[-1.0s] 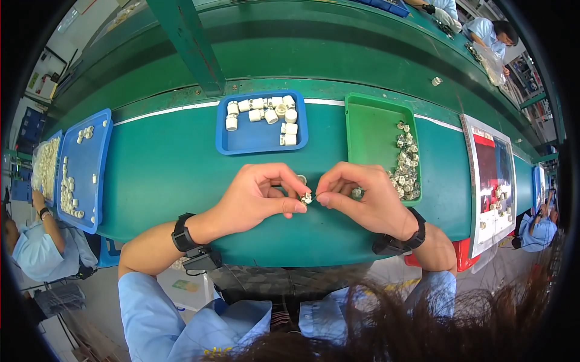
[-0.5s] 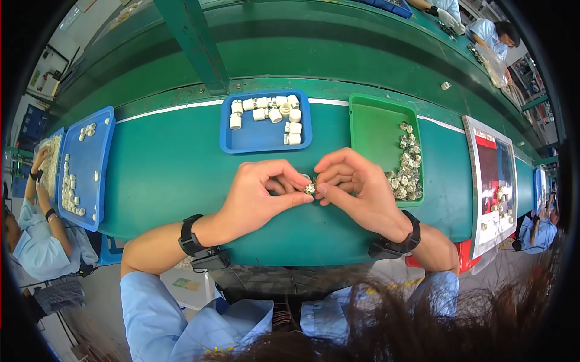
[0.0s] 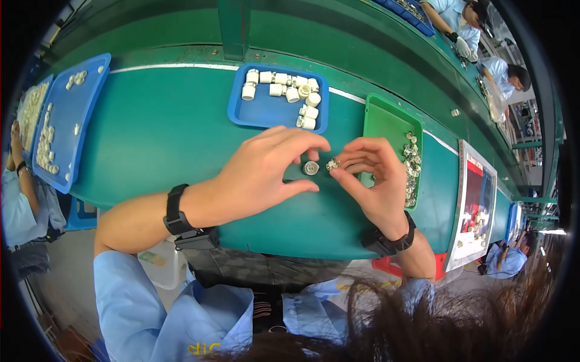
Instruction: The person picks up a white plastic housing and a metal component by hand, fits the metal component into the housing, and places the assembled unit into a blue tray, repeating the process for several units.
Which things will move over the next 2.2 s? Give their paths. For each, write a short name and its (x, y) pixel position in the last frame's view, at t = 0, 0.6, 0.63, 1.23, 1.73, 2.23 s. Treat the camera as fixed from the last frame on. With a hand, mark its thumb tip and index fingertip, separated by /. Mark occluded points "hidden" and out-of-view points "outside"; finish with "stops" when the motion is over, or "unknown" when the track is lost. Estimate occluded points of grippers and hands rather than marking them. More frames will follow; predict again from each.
small metal component: (333, 165) (317, 170) (318, 170) (319, 164) (322, 183) (322, 180)
white plastic housing: (311, 167) (315, 170) (315, 171) (319, 174) (322, 193) (319, 190)
left hand: (312, 185)/(319, 157) (307, 179)/(310, 164) (307, 179)/(310, 165) (312, 186)/(310, 166) (318, 205)/(314, 187) (318, 205)/(313, 198)
right hand: (330, 175)/(343, 148) (324, 178)/(324, 164) (323, 178)/(324, 164) (329, 184)/(332, 159) (322, 198)/(321, 175) (319, 195)/(319, 164)

